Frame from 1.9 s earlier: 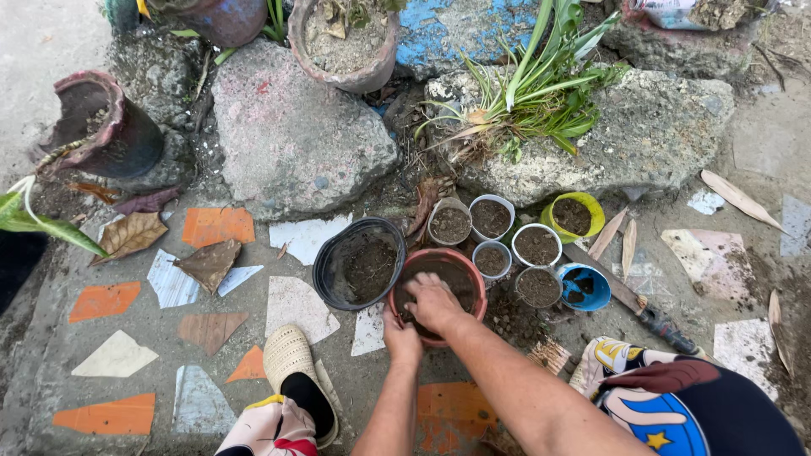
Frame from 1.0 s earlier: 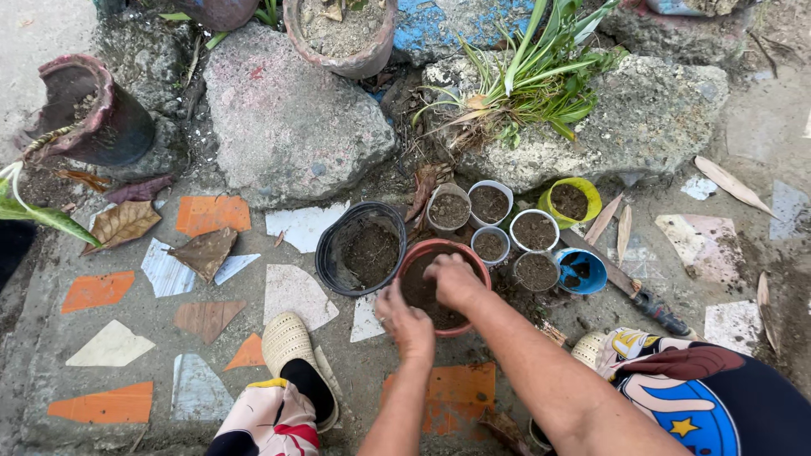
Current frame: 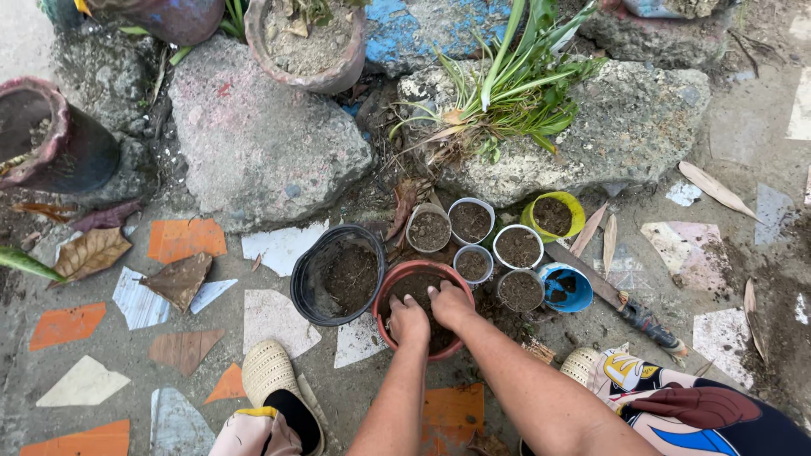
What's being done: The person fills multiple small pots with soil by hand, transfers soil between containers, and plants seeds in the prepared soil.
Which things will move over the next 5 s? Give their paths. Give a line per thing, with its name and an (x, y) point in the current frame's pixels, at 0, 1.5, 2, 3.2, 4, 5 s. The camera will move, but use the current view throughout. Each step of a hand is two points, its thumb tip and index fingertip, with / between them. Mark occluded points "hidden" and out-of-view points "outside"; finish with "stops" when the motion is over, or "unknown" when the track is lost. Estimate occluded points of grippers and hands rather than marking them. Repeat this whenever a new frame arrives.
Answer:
left hand: (407, 295)/(391, 294) (404, 301)/(386, 297) (401, 300)/(396, 298) (409, 310)/(394, 304) (417, 312)/(395, 286) (413, 322)/(418, 312)
right hand: (430, 288)/(441, 288) (420, 296)/(432, 278) (409, 291)/(422, 289) (427, 329)/(434, 290) (442, 286)/(420, 276) (451, 295)/(439, 287)

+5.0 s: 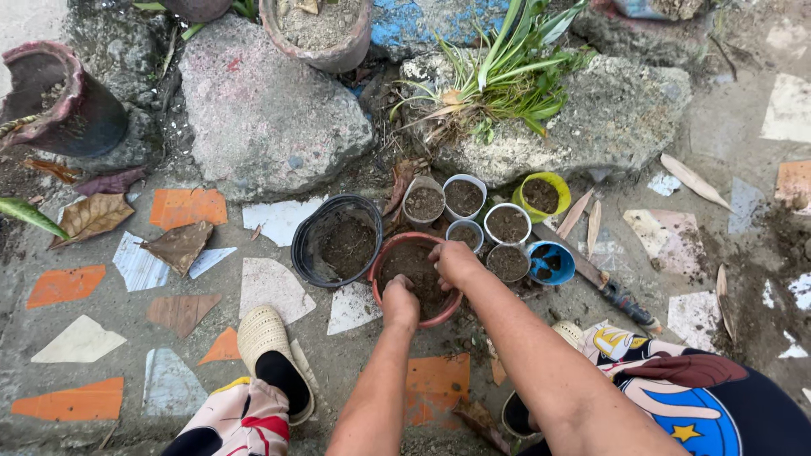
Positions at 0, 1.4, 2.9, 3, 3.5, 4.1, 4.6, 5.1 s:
left hand: (404, 295)/(410, 286) (392, 288)/(389, 277) (407, 276)/(387, 256) (410, 279)/(392, 266) (415, 284)/(404, 268) (404, 275)/(387, 265) (406, 267)/(404, 266) (401, 279)/(399, 255)
right hand: (443, 269)/(431, 262) (386, 355)/(395, 330) (430, 258)/(434, 249) (428, 271)/(441, 262) (419, 293)/(419, 271) (404, 262)/(406, 249) (417, 291)/(405, 278) (417, 262)/(415, 247)

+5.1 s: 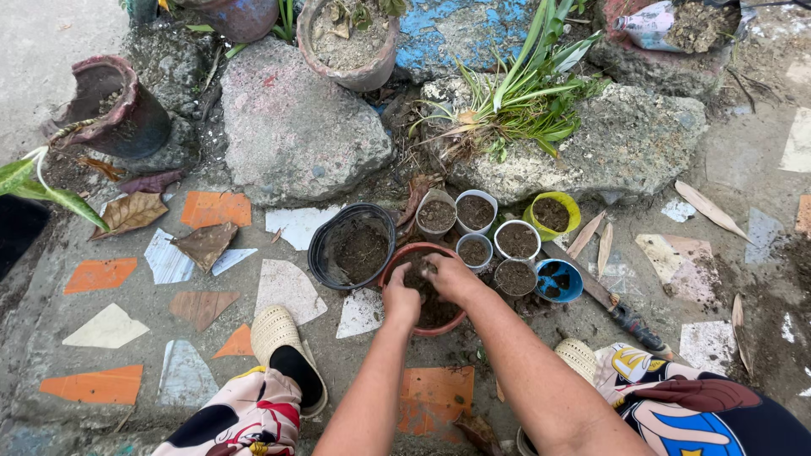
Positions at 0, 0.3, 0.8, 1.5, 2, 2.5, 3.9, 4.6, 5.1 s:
round terracotta-colored pot: (427, 290) (427, 290) (427, 290) (416, 273) (412, 271) (378, 246) (371, 233) stops
red plastic pot with black interior: (351, 246) (351, 246) (351, 246) (351, 246) (341, 236) (283, 259) (437, 298) (445, 354) (445, 354)
small blue plastic pot: (558, 281) (558, 281) (558, 281) (558, 281) (558, 281) (558, 281) (566, 281) (439, 298) (431, 318)
left hand: (409, 289)/(408, 265) (395, 296)/(368, 302) (386, 291)/(387, 276) (385, 271)/(381, 260) (339, 270)/(339, 265) (278, 291)/(275, 288) (405, 316)/(398, 304) (455, 319)/(415, 267) (410, 306)/(409, 284)
right hand: (425, 272)/(425, 258) (429, 297)/(431, 276) (418, 298)/(412, 275) (418, 281)/(410, 272) (435, 301)/(445, 277) (394, 282)/(406, 260) (570, 293)/(591, 293) (462, 294)/(465, 268) (454, 301)/(463, 286)

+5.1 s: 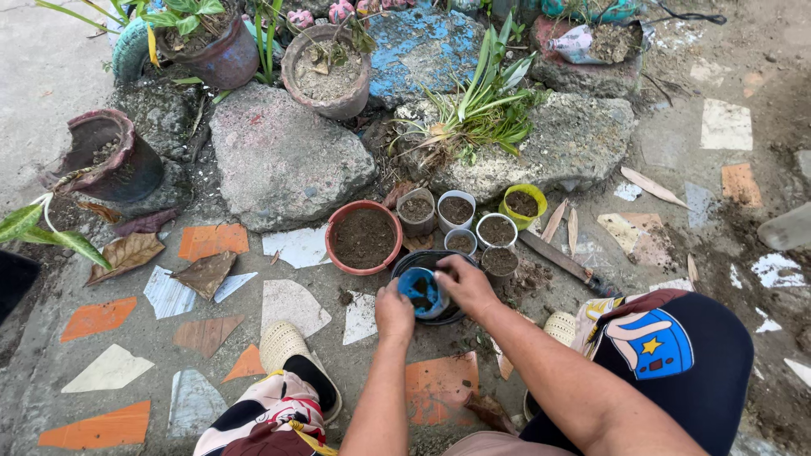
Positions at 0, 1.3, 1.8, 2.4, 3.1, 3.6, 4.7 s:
red plastic pot with black interior: (437, 289) (448, 232) (429, 233) (434, 215) (435, 244) (446, 243) (420, 268)
small blue plastic pot: (422, 293) (413, 296) (403, 307) (427, 299) hidden hidden hidden
left hand: (401, 294)/(398, 275) (397, 298)/(393, 286) (370, 285)/(372, 279) (406, 294)/(402, 288) (390, 251)/(404, 244) (387, 246)/(398, 240) (353, 274)/(379, 263)
right hand: (440, 278)/(445, 267) (473, 266)/(479, 237) (452, 264)/(454, 233) (454, 263)/(442, 229) (462, 275)/(464, 255) (454, 281)/(451, 268) (417, 299)/(418, 296)

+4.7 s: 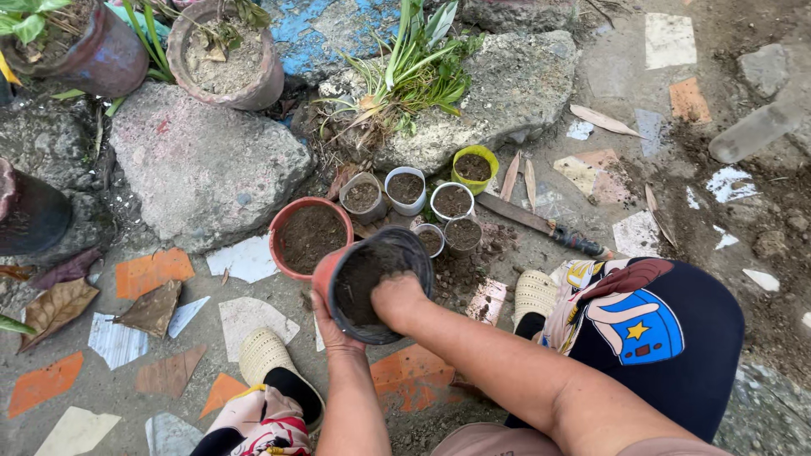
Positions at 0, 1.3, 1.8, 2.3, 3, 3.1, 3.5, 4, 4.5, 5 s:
red plastic pot with black interior: (374, 285) (365, 276) (383, 293) (387, 290) (359, 278) (350, 279) (306, 291) (317, 295) (369, 313) (393, 300)
left hand: (308, 293)/(337, 272) (299, 296)/(321, 273) (318, 293)/(339, 282) (327, 288)/(342, 283) (297, 295)/(319, 281) (287, 300)/(307, 283) (238, 328)/(263, 305) (249, 329)/(271, 307) (296, 304)/(319, 291) (329, 294)/(349, 290)
right hand: (384, 305)/(386, 300) (473, 208)/(475, 198) (363, 288)/(360, 268) (366, 274)/(354, 285) (351, 258)/(344, 268) (352, 249)/(345, 258) (369, 234)/(365, 230) (388, 255)/(388, 253) (344, 322)/(337, 295) (361, 313)/(365, 297)

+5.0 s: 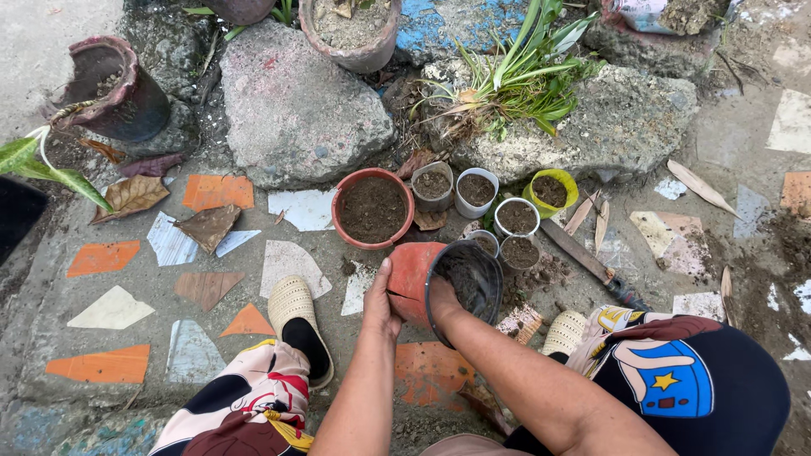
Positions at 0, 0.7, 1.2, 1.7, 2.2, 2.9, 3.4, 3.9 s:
red plastic pot with black interior: (441, 286) (426, 280) (383, 259) (382, 263) (408, 281) (445, 281) (452, 266) (409, 247)
left hand: (385, 261)/(401, 263) (359, 259)/(384, 254) (315, 264)/(342, 252) (315, 268)/(339, 257) (343, 262)/(366, 257) (383, 256)/(400, 252) (385, 240)/(408, 238) (339, 243)/(364, 234)
right hand: (405, 289)/(411, 275) (406, 258)/(395, 265) (440, 207)/(423, 215) (450, 251)/(449, 250) (405, 277)/(406, 280) (393, 293)/(402, 278) (412, 255)/(404, 257) (453, 193)/(439, 197)

